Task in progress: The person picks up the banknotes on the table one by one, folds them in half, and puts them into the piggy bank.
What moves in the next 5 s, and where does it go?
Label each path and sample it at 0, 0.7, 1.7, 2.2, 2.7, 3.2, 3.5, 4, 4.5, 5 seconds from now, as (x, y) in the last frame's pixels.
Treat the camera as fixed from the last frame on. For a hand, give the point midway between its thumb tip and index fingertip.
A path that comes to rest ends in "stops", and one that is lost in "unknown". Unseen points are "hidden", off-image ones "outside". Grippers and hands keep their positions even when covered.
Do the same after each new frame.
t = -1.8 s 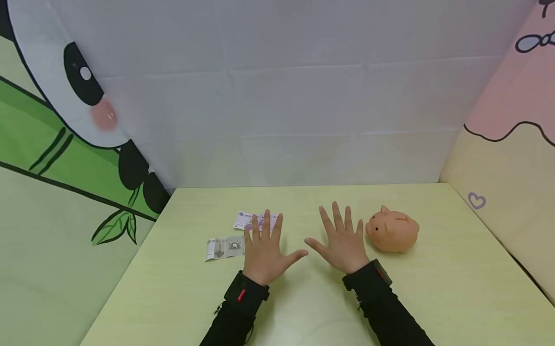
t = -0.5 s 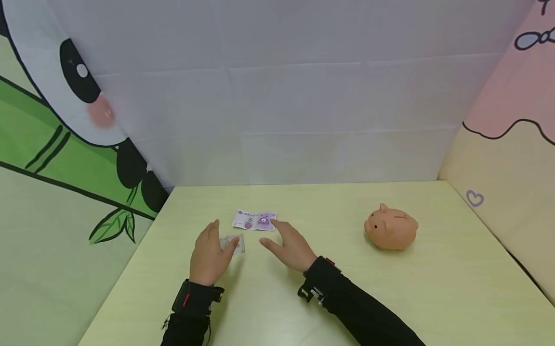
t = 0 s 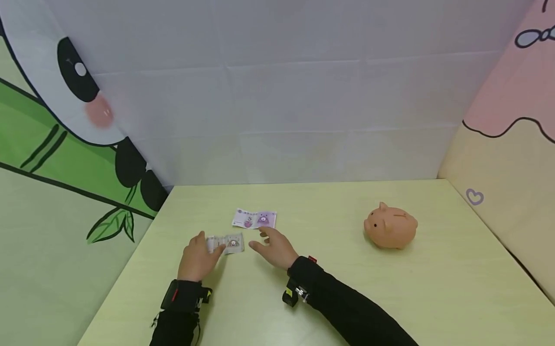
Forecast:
gray-green banknote: (225, 244) (225, 244) (233, 247) (237, 246) (238, 243) (240, 240) (245, 239) (259, 236) (280, 234) (297, 231)
left hand: (205, 239) (210, 245) (216, 244) (220, 240) (224, 237) (225, 236) (230, 237) (242, 235) (255, 235) (269, 230)
right hand: (247, 235) (244, 238) (241, 245) (242, 244) (243, 243) (247, 246) (252, 244) (266, 237) (288, 234) (309, 228)

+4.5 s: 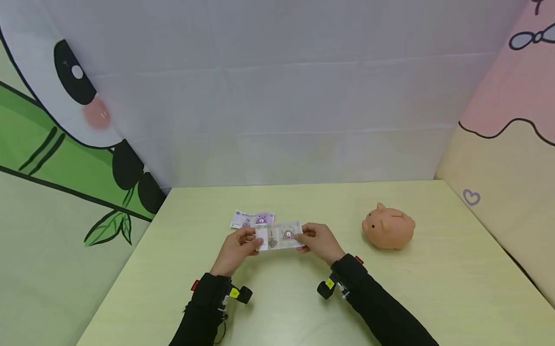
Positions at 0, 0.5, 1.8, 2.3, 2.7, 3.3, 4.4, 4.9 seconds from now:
gray-green banknote: (278, 235) (294, 231) (301, 220) (303, 221) (305, 223) (303, 225) (297, 221) (296, 220)
left hand: (253, 236) (267, 231) (272, 223) (279, 227) (285, 229) (291, 232) (296, 233) (298, 233)
right hand: (287, 236) (307, 230) (316, 222) (312, 224) (308, 226) (301, 231) (295, 232) (295, 231)

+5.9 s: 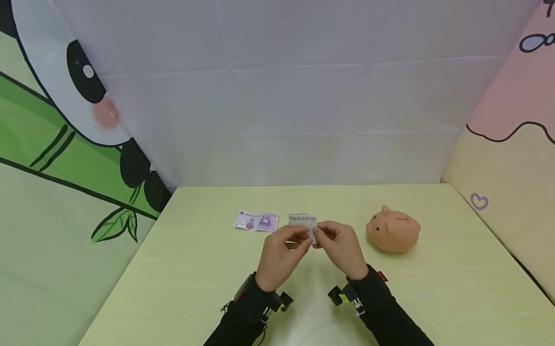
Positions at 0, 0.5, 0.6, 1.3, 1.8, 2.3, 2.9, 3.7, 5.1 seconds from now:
left hand: (303, 236) (289, 227) (290, 225) (293, 230) (291, 229) (289, 228) (290, 228) (294, 231) (298, 230)

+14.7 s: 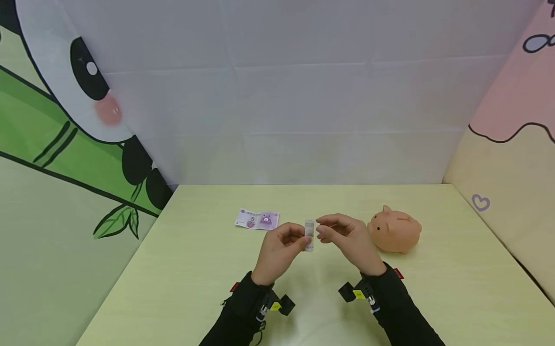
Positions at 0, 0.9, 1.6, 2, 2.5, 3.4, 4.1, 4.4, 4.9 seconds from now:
gray-green banknote: (310, 234) (312, 224) (316, 214) stops
pink piggy bank: (395, 231) (395, 231) (395, 203) (391, 204) (383, 207) (364, 208) (347, 219) (340, 223) (334, 222)
left hand: (302, 236) (305, 227) (309, 217) stops
right hand: (311, 226) (382, 203) (384, 204) (381, 205) (374, 208) (353, 212) (335, 221) (328, 224) (320, 224)

